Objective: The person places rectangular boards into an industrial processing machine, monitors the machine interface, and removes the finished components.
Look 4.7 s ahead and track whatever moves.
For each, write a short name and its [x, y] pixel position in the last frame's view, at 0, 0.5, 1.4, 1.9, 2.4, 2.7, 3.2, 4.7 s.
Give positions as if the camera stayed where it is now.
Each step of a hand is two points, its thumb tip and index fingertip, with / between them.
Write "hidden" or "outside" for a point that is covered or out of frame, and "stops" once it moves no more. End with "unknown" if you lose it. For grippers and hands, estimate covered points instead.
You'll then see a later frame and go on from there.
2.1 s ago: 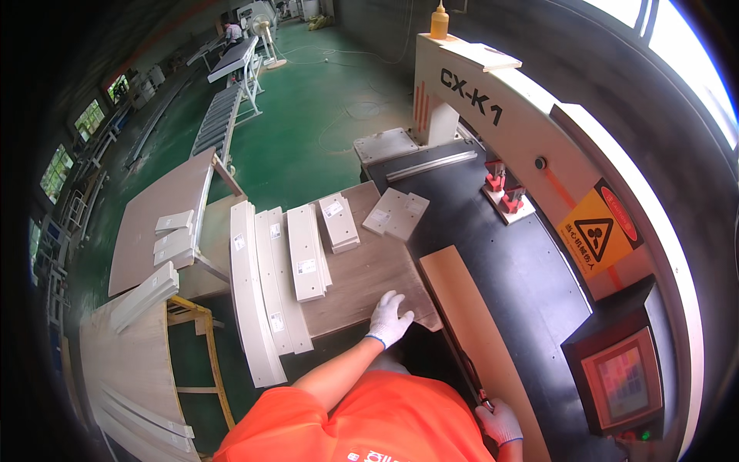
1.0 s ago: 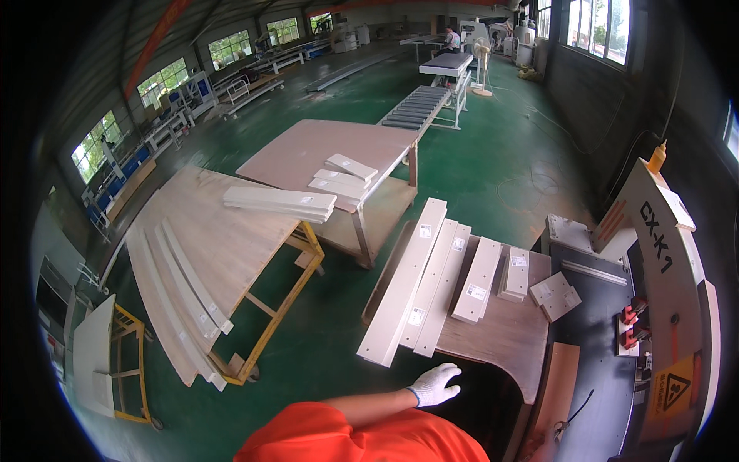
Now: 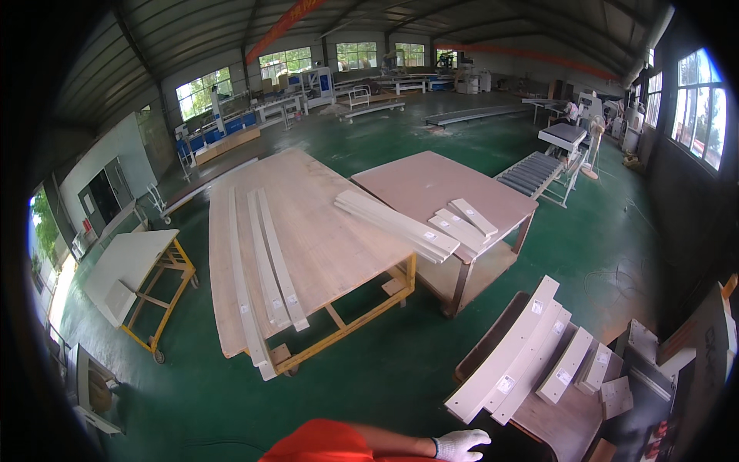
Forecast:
long brown board: [603, 452] [603, 452] [603, 452] [603, 452] [603, 452] [603, 452] [603, 452] outside
small white drilled board: [651, 442] [651, 442] [651, 442] [651, 442] [651, 442] [637, 415] [642, 420] [623, 395]
small white drilled board: [649, 455] [649, 455] [649, 455] [649, 455] [649, 455] [640, 430] [646, 429] [618, 408]
left hand: [479, 454]/[487, 441] outside/[493, 453] outside outside [622, 437]/[631, 421] [620, 438]/[631, 417] [629, 434]/[640, 413] outside

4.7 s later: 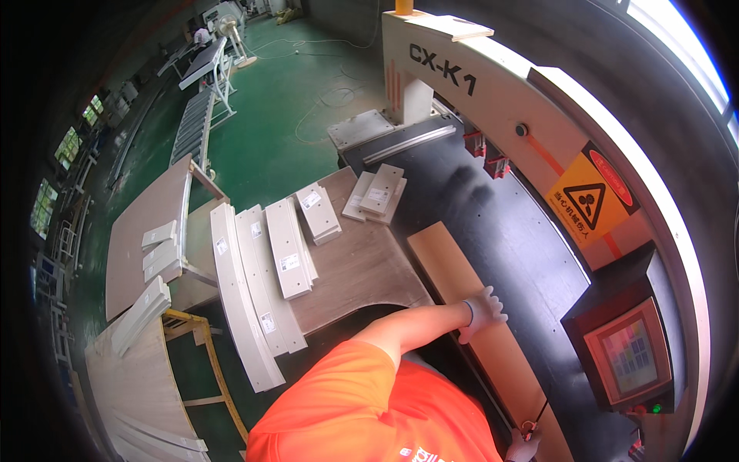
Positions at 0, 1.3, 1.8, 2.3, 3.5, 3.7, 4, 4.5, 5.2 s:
air blow gun: [530, 427] [316, 335] [334, 342] [328, 353] [385, 408] [423, 409] [444, 389] [416, 348] [441, 345]
long brown board: [499, 352] [540, 360] stops
long white drilled board: [255, 285] [265, 292] [276, 309] [273, 320] [321, 286] [422, 309] [475, 331] [467, 319] [466, 308]
long white drilled board: [274, 280] [278, 282] [287, 284] [290, 304] [360, 309] [441, 329] [488, 353] [473, 339] [467, 330]
left hand: [460, 337]/[495, 317] [295, 350]/[306, 344] [316, 375]/[321, 372] [316, 387]/[319, 384] [347, 406]/[353, 392] [388, 402]/[397, 391] [406, 375]/[410, 373] [401, 330]/[409, 324] [405, 301]/[412, 301]
right hand: [514, 420]/[531, 414] [306, 346]/[312, 346] [327, 354]/[330, 353] [328, 370]/[330, 369] [371, 424]/[368, 407] [405, 421]/[406, 408] [427, 397]/[428, 395] [400, 350]/[405, 351] [428, 347]/[433, 352]

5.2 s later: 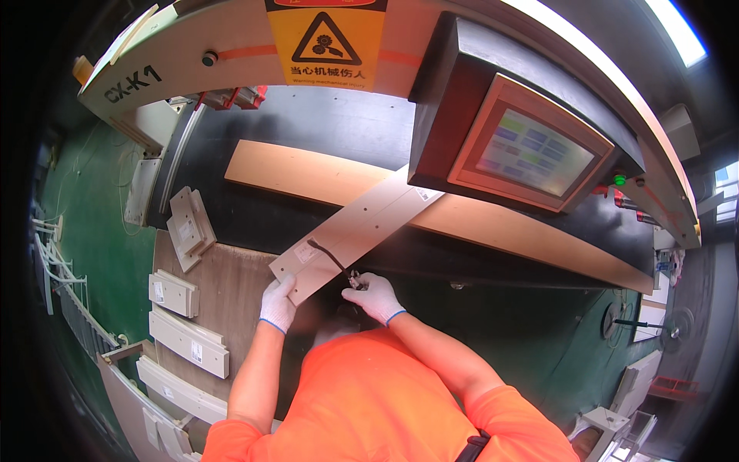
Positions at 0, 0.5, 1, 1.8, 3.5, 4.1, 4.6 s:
air blow gun: [353, 278] [398, 236] [488, 250] [519, 253] hidden [554, 265] [538, 263]
long brown board: [456, 216] [456, 216] [456, 216] [456, 216] [456, 216] [428, 213] [400, 163]
long white drilled board: [346, 225] [343, 223] [332, 201] [348, 215] [326, 155] [345, 162] [335, 125]
long white drilled board: [369, 237] [368, 235] [468, 230] [510, 231] [516, 215] [486, 183] [460, 158]
left hand: [291, 276]/[297, 268] [285, 272]/[292, 263] [262, 233]/[266, 229] [318, 242]/[292, 223] [369, 162]/[371, 157] [385, 231]/[383, 177] [359, 183]/[361, 136]
right hand: [345, 292]/[355, 289] [383, 229]/[382, 236] [481, 234]/[479, 238] [525, 236]/[523, 237] [526, 205]/[530, 200] [546, 253]/[548, 260] [529, 224]/[533, 231]

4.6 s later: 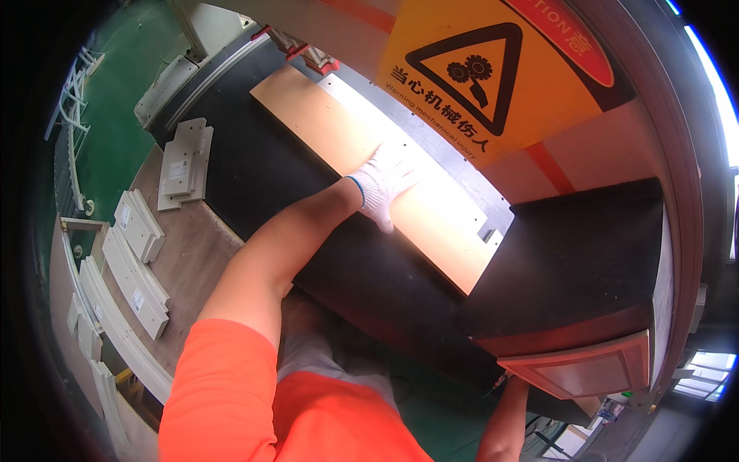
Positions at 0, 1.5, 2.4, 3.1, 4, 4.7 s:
air blow gun: [505, 377] [530, 265] [532, 224] [507, 202] [512, 251] [447, 274]
long brown board: [445, 237] [438, 174] [442, 168] [425, 158] [437, 166] [437, 172]
left hand: [388, 224]/[418, 174] [384, 144]/[388, 105] [403, 155]/[400, 109] [403, 155]/[400, 113] [408, 158]/[378, 117] [385, 176]/[366, 134]
right hand: [518, 339]/[518, 346] [520, 263]/[523, 267] [531, 227]/[539, 211] [502, 209]/[515, 198] [497, 248]/[510, 251] [451, 263]/[442, 272]

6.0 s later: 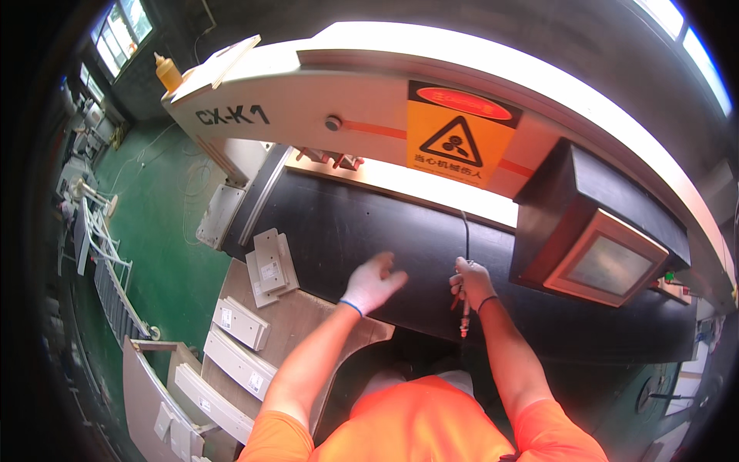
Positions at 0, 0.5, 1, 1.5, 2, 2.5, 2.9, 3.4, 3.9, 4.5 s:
air blow gun: [466, 268] [362, 300] [372, 295] [374, 298] [365, 298] [360, 290] [348, 294] [336, 293] [451, 339] [595, 411]
long brown board: [468, 208] [458, 191] [459, 190] [458, 191] [468, 199] [480, 210] [494, 219] stops
left hand: [403, 279]/[387, 254] [384, 304]/[377, 287] [389, 304]/[383, 286] [390, 306]/[382, 288] [387, 307]/[378, 288] [384, 303]/[375, 286] [373, 302]/[364, 289] [358, 293]/[359, 289] [445, 327]/[459, 334] [477, 371]/[473, 372]
right hand: [458, 259]/[455, 269] [399, 169]/[422, 155] [399, 174]/[420, 150] [398, 180]/[418, 160] [400, 198]/[421, 173] [426, 205]/[450, 184] [344, 139]/[353, 125] [351, 225]/[356, 203] [464, 369]/[473, 342] [588, 403]/[580, 411]

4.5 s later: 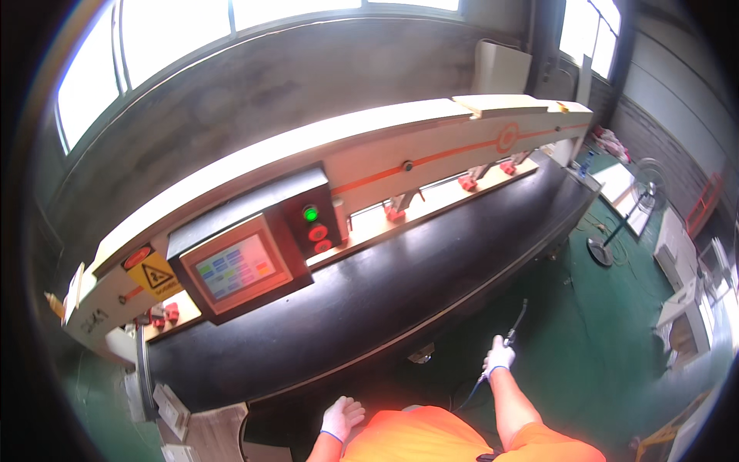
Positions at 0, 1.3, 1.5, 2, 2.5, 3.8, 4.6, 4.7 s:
air blow gun: [510, 336] [336, 326] [338, 327] [336, 327] [311, 291] hidden [346, 339] [354, 346]
left hand: [344, 395]/[354, 397] [240, 445]/[245, 442] [240, 442]/[244, 440] [238, 438]/[242, 437] [238, 435]/[245, 433] unknown
right hand: [495, 337]/[494, 350] [330, 326]/[338, 336] [331, 325]/[340, 337] [329, 328]/[337, 337] [333, 326]/[340, 335] [320, 332]/[330, 343] [331, 352]/[338, 356] [341, 360]/[350, 365]

